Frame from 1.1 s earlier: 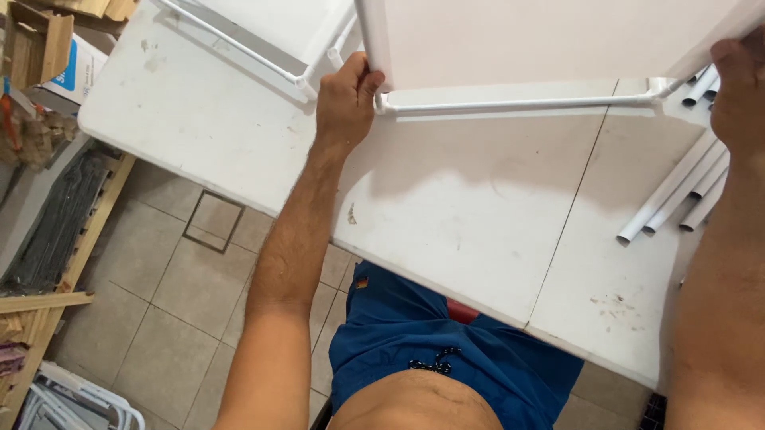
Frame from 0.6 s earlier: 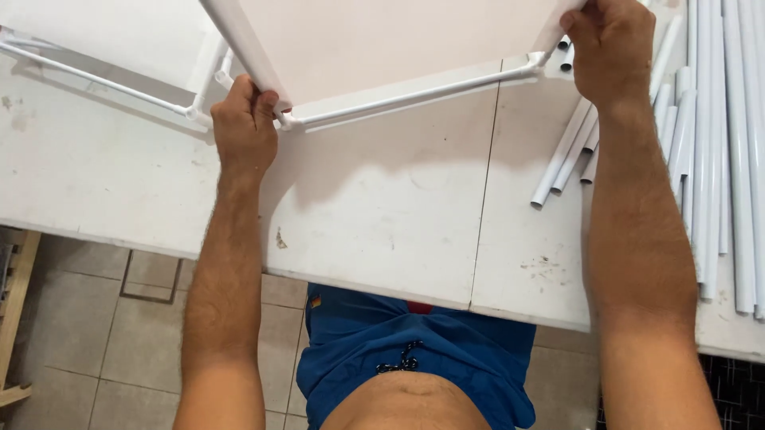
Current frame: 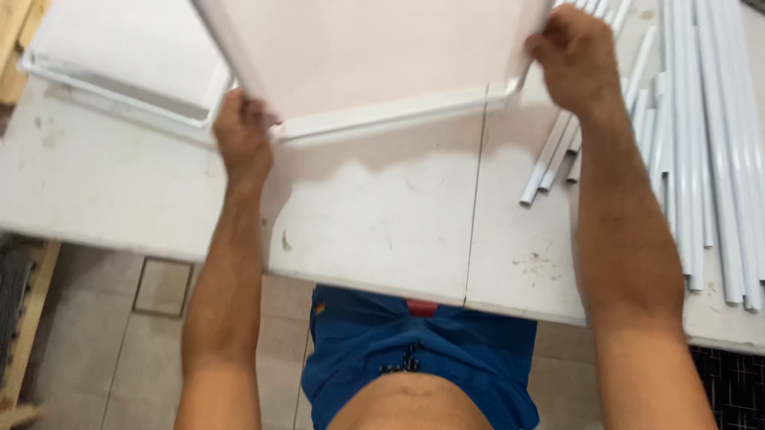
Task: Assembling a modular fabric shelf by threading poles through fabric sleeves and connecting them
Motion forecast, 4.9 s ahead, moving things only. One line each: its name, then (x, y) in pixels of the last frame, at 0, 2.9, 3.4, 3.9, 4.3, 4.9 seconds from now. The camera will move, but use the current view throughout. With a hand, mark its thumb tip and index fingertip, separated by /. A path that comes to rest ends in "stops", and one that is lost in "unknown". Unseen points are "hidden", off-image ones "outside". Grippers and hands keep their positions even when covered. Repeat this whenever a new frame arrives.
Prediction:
white fabric shelf panel with poles: (377, 57) (378, 192) (378, 192) (378, 192) (378, 192) (388, 196)
white plastic corner connector: hidden hidden outside outside (531, 61) (577, 113)
left hand: (263, 112)/(255, 116) outside outside outside (514, 54)/(512, 47) (474, 82)/(470, 82)

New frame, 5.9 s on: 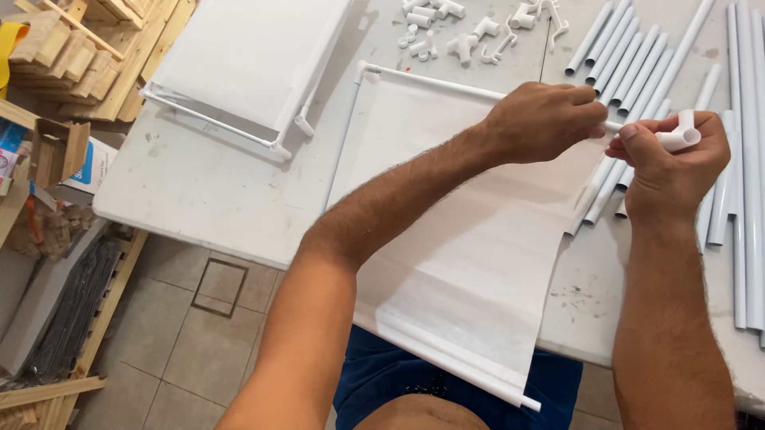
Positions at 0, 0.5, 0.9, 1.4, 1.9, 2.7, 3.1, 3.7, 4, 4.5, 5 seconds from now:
white fabric shelf panel with poles: (454, 233) (453, 234) (457, 227) (463, 228) (465, 227) (444, 225) (442, 229) (439, 234) (436, 234) (429, 229) (421, 230)
white plastic corner connector: (679, 134) (683, 140) (686, 140) (680, 138) (677, 139) (662, 138) (674, 139) (650, 150) (657, 152) (659, 148) (637, 147)
left hand: (602, 131)/(582, 126) (600, 129)/(576, 123) (578, 120)/(553, 115) (475, 80)/(442, 90) (469, 79)/(439, 89) (512, 92)/(472, 103) (580, 119)/(569, 123) (601, 132)/(590, 136) (600, 136)/(592, 141) (592, 130)/(572, 135) (577, 130)/(564, 136)
right hand: (629, 126)/(668, 130) (630, 129)/(673, 124) (633, 125)/(673, 124) (633, 125)/(665, 129) (634, 127)/(672, 127) (625, 130)/(661, 131) (637, 148)/(653, 132) (659, 142)/(623, 138) (684, 143)/(637, 133) (719, 142)/(645, 129) (674, 139)/(625, 130)

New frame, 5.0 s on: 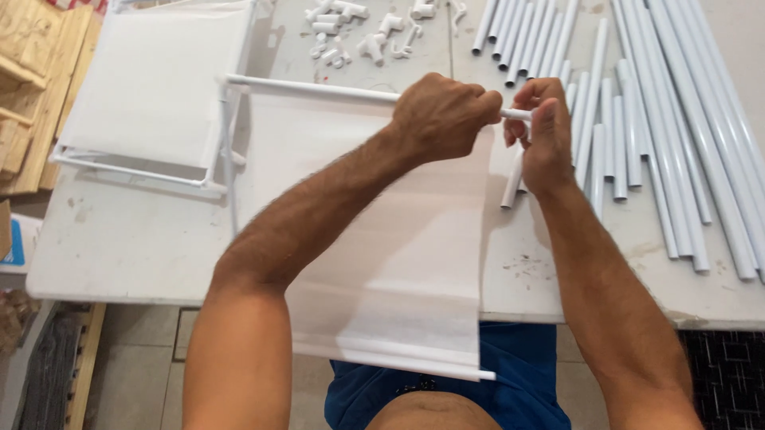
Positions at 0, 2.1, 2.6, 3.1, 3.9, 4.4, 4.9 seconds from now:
white fabric shelf panel with poles: (365, 236) (391, 216) (342, 223) (376, 196) (335, 192) (346, 187) (344, 190)
white plastic corner connector: hidden hidden hidden hidden (518, 269) (476, 265) (484, 266)
left hand: (478, 109)/(469, 118) (285, 371)/(256, 337) (283, 335)/(284, 315) (262, 319)/(274, 304) (429, 296)/(417, 278) (456, 265)/(449, 268) (449, 265)/(446, 273)
right hand: (549, 105)/(515, 102) (548, 265)/(544, 239) unknown

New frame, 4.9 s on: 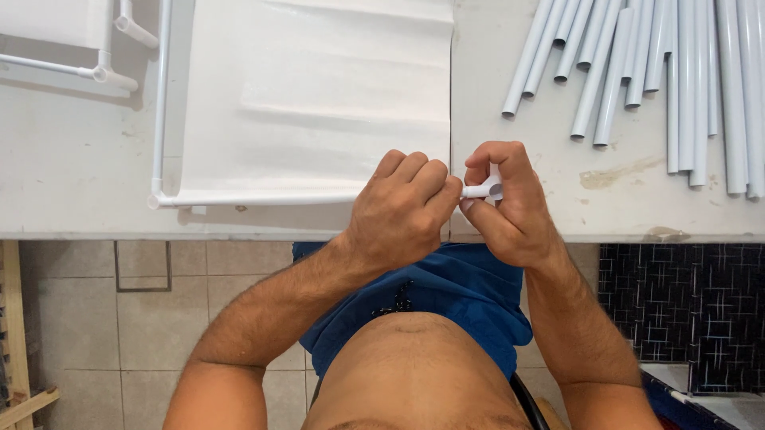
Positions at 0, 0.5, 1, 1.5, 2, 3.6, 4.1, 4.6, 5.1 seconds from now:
white fabric shelf panel with poles: (313, 84) (319, 86) (352, 90) (347, 94) (332, 87) (364, 70) (350, 94) (315, 184) (345, 155)
white plastic corner connector: (488, 188) (488, 184) (518, 200) (538, 214) (536, 205) (583, 312) (589, 326) outside (651, 182)
left hand: (449, 187)/(444, 197) (449, 182)/(448, 190) (158, 191)/(166, 188) (171, 188)/(197, 202) (175, 198)/(194, 215) (200, 220)/(222, 225) outside/(1, 17) outside outside
right hand: (470, 193)/(471, 167) (470, 210)/(466, 163) (505, 212)/(513, 194) (568, 198)/(525, 208) (555, 170)/(537, 197) outside unknown

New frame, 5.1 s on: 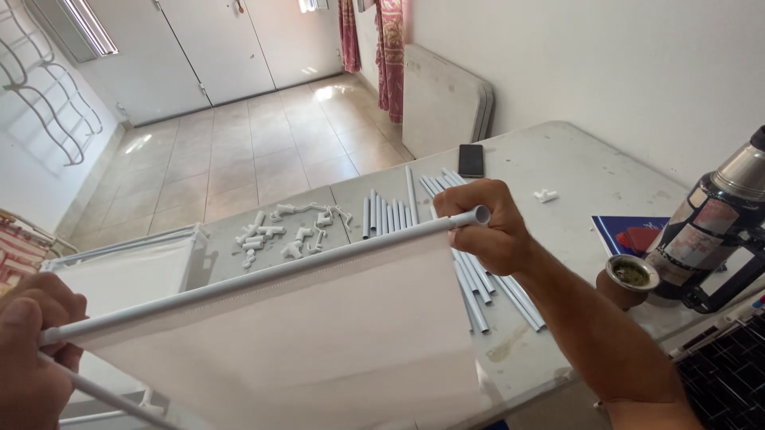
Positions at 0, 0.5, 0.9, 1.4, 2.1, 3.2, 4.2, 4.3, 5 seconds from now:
white fabric shelf panel with poles: (305, 352) (270, 293) (338, 272) (333, 273) (316, 313) (312, 397) (324, 381) (342, 380) (337, 391)
white plastic corner connector: (475, 216) hidden hidden hidden hidden (247, 299) (247, 304) (247, 303) (248, 295)
white plastic corner connector: (513, 354) (511, 294) hidden hidden hidden (385, 267) stops
long white metal pole: hidden hidden hidden hidden hidden (505, 254) (407, 307) (378, 426) (432, 298)
left hand: (79, 348)/(51, 346) (36, 386)/(29, 395) (210, 405)/(213, 404) (271, 391)/(263, 388) outside outside outside outside (220, 351)/(205, 372)
right hand: (456, 239)/(473, 236) (509, 171)/(500, 138) (454, 288)/(454, 276) (467, 293)/(464, 287) (451, 341)/(451, 307) (526, 278)/(529, 269) (513, 344)/(509, 339) (485, 408)/(478, 403) (492, 373)/(479, 359)

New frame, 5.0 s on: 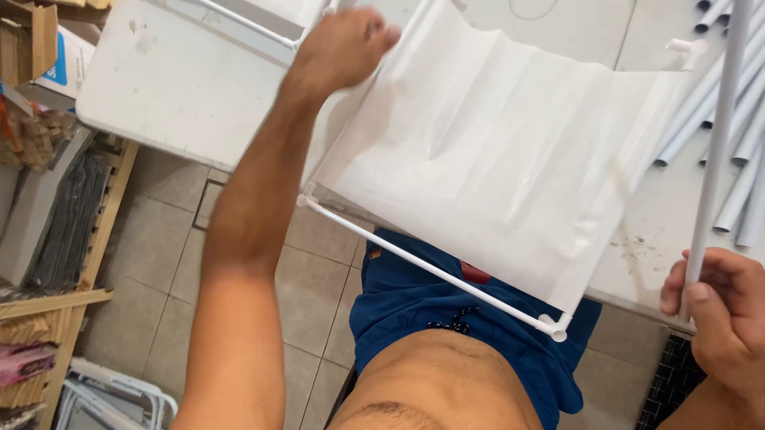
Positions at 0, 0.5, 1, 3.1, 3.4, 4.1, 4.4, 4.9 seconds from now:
white fabric shelf panel with poles: (490, 167) (515, 179) (532, 187) (609, 218) (537, 201) (461, 168) (475, 188) (505, 207)
white plastic corner connector: outside outside outside outside outside outside outside (464, 13)
white plastic corner connector: (686, 51) (747, 69) outside hidden outside (652, 61) (656, 70) (669, 87)
long white metal pole: (717, 149) (610, 103) (603, 83) outside (747, 56) (525, 31) (575, 46) (604, 39)
left hand: (396, 32)/(371, 49) outside outside outside outside outside (509, 23)/(490, 21) (722, 63)/(684, 55)
right hand: (695, 286)/(694, 262) (691, 195)/(689, 176) (693, 192)/(697, 171) unknown

